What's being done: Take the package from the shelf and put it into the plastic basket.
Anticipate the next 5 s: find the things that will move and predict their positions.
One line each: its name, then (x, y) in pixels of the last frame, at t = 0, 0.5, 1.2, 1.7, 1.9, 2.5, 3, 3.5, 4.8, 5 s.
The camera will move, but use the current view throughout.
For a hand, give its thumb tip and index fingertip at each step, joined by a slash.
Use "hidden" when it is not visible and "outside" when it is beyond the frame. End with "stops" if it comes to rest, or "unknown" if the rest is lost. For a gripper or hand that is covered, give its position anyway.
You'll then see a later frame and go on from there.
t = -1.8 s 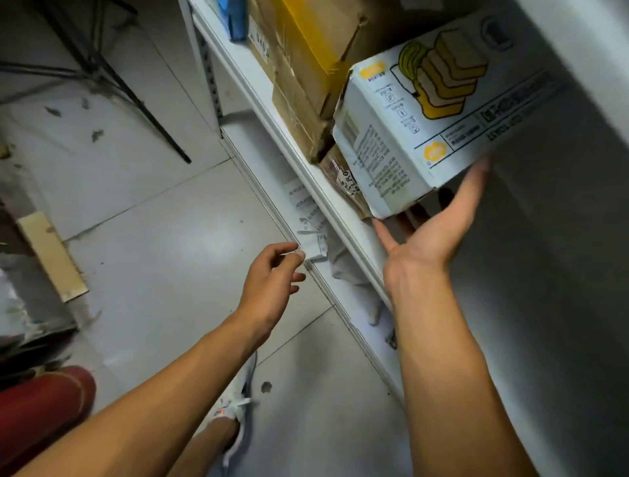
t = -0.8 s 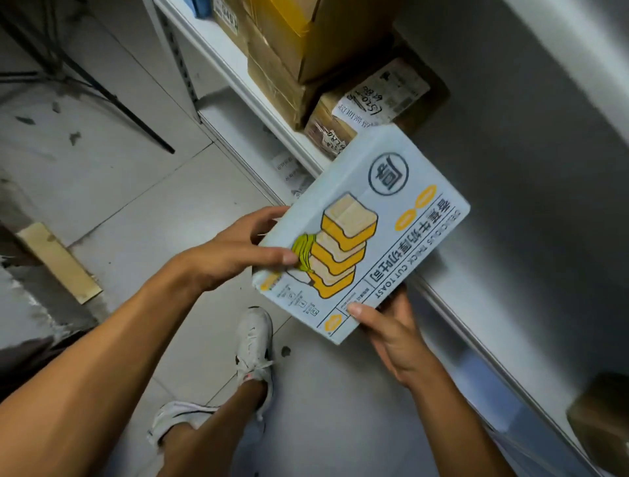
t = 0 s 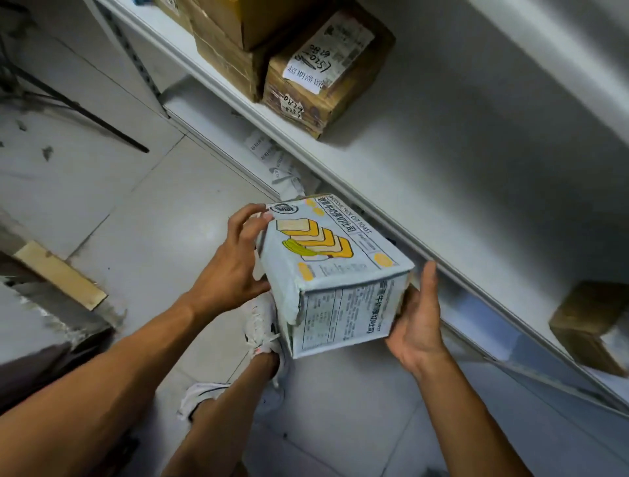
pale blue toast carton: (332, 270) (321, 286) (296, 304) (300, 307) (302, 297) (314, 275) (432, 196) (476, 175) (480, 186) (480, 186)
small brown parcel with handwritten label: (326, 67) (326, 67) (326, 67) (326, 67) (326, 67) (326, 67) (326, 67) (326, 67) (321, 202) (333, 247)
left hand: (287, 276)/(272, 213) (280, 262)/(281, 236) (267, 349)/(264, 255) (240, 334)/(261, 274) (254, 281)/(261, 271) (290, 251)/(295, 253) (323, 176)/(310, 164) (322, 131)/(282, 87) (272, 223)/(252, 206) (283, 218)/(291, 220)
right hand: (416, 266)/(361, 260) (307, 323)/(378, 258) (353, 251)/(303, 291) (324, 327)/(300, 312) (314, 335)/(345, 277) (348, 302)/(362, 262) (429, 199)/(482, 202) (487, 138)/(557, 164) (320, 234)/(332, 225) (334, 285)/(346, 265)

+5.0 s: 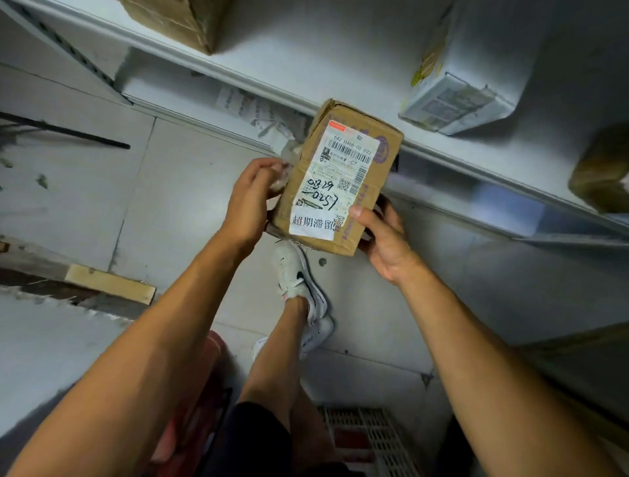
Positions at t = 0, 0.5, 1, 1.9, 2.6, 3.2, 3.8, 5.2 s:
small brown parcel with handwritten label: (336, 179) (416, 259) (504, 379) outside outside outside outside outside
left hand: (280, 166)/(288, 166) (394, 222)/(390, 241) (499, 353)/(488, 367) outside outside outside outside outside
right hand: (348, 213)/(354, 192) (428, 296)/(427, 272) (497, 412)/(489, 387) outside outside outside outside outside

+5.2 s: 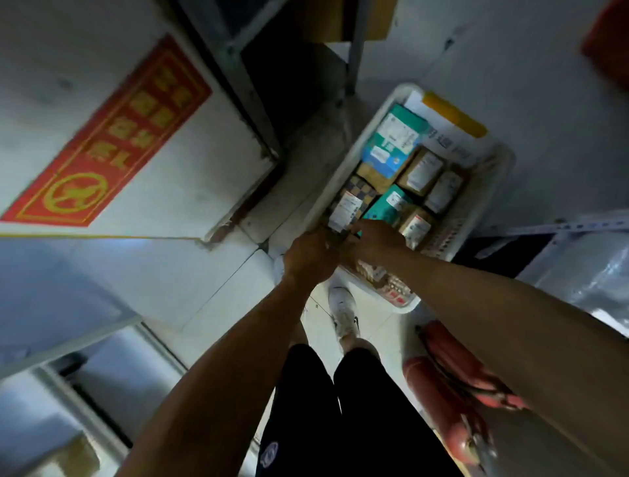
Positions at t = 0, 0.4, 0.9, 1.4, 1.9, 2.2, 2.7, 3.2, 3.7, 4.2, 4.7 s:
cardboard box with crossed yellow tape: hidden hidden outside outside outside outside outside outside outside outside (367, 443)
left hand: (338, 243)/(330, 237) (248, 372)/(238, 357) outside outside outside outside outside outside outside outside outside/(390, 442)
right hand: (343, 243)/(354, 238) (259, 367)/(263, 345) outside outside outside outside outside outside outside outside outside

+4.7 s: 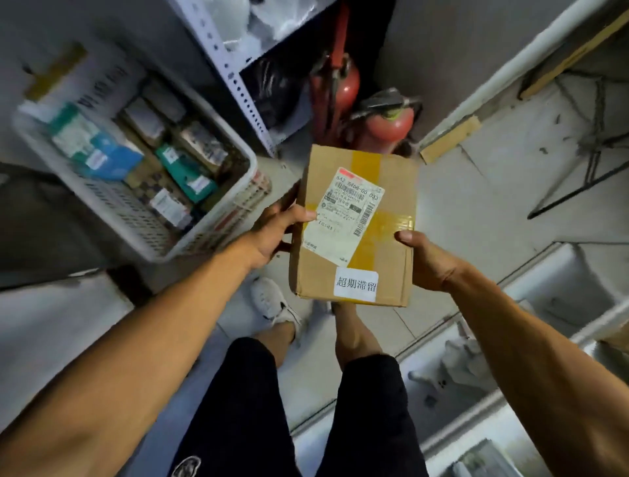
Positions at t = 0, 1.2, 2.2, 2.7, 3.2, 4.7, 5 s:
cardboard box with crossed yellow tape: (356, 226) (133, 185) (84, 68) (107, 87) (83, 81) (146, 105) hidden
left hand: (313, 216)/(316, 199) (93, 190)/(100, 177) (60, 89)/(68, 92) (90, 104)/(88, 102) (90, 109)/(96, 109) (328, 217)/(333, 208) (429, 271)/(433, 264)
right hand: (391, 236)/(365, 232) (148, 168)/(157, 173) (89, 80)/(126, 102) (130, 117)/(142, 125) (135, 116)/(132, 117) (354, 226)/(361, 223) (440, 287)/(445, 285)

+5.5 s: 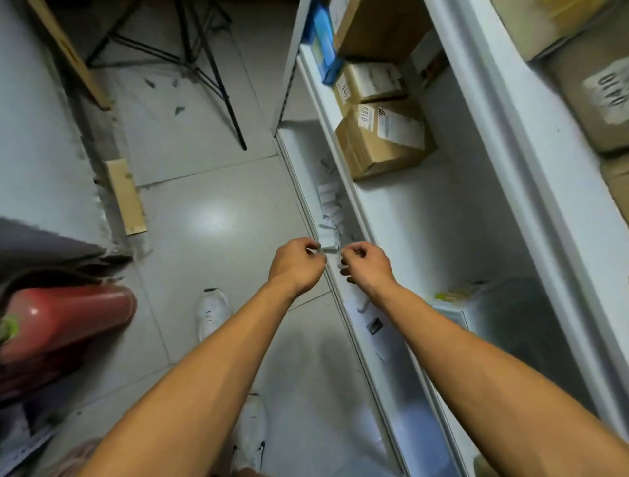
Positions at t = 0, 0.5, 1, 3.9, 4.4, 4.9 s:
brown cardboard box labeled 0180: (385, 138) (385, 138) (384, 141) (273, 224) (337, 201) (406, 172)
left hand: (318, 252)/(320, 244) (338, 160)/(324, 156) (369, 133)/(344, 125) (232, 189)/(227, 227) (312, 169)/(301, 174) (393, 178)/(366, 166)
right hand: (344, 253)/(342, 253) (371, 165)/(366, 173) (377, 156)/(379, 161) (307, 204)/(299, 233) (376, 218)/(360, 216) (427, 169)/(437, 173)

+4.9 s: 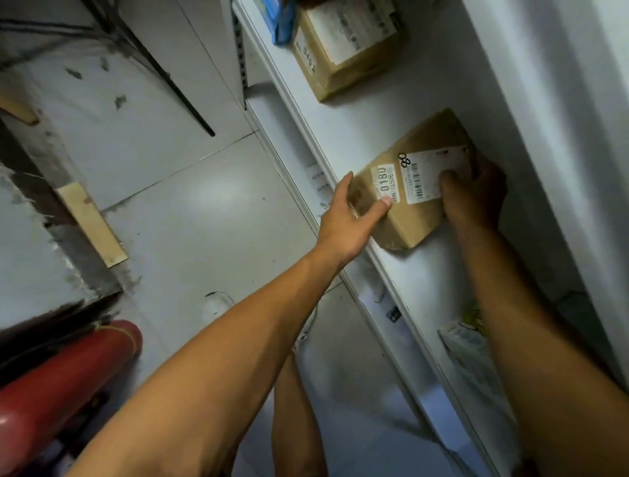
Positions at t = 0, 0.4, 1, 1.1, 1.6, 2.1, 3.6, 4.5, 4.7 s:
small cardboard box labeled 0461: (349, 44) (349, 44) (349, 44) (349, 44) (332, 73) (226, 162) (183, 251) (217, 287) (224, 272)
left hand: (393, 198)/(354, 173) (351, 168)/(341, 166) (327, 110)/(308, 82) (328, 106)/(301, 75) (291, 75)/(290, 107) (217, 202)/(212, 192) (152, 272)/(140, 232) (165, 313)/(182, 263) (187, 299)/(192, 267)
right hand: (445, 166)/(461, 161) (424, 142)/(433, 122) (385, 75)/(431, 48) (382, 43)/(433, 31) (350, 87)/(379, 86) (245, 163)/(282, 152) (209, 273)/(227, 234) (232, 304)/(252, 233) (239, 274)/(277, 214)

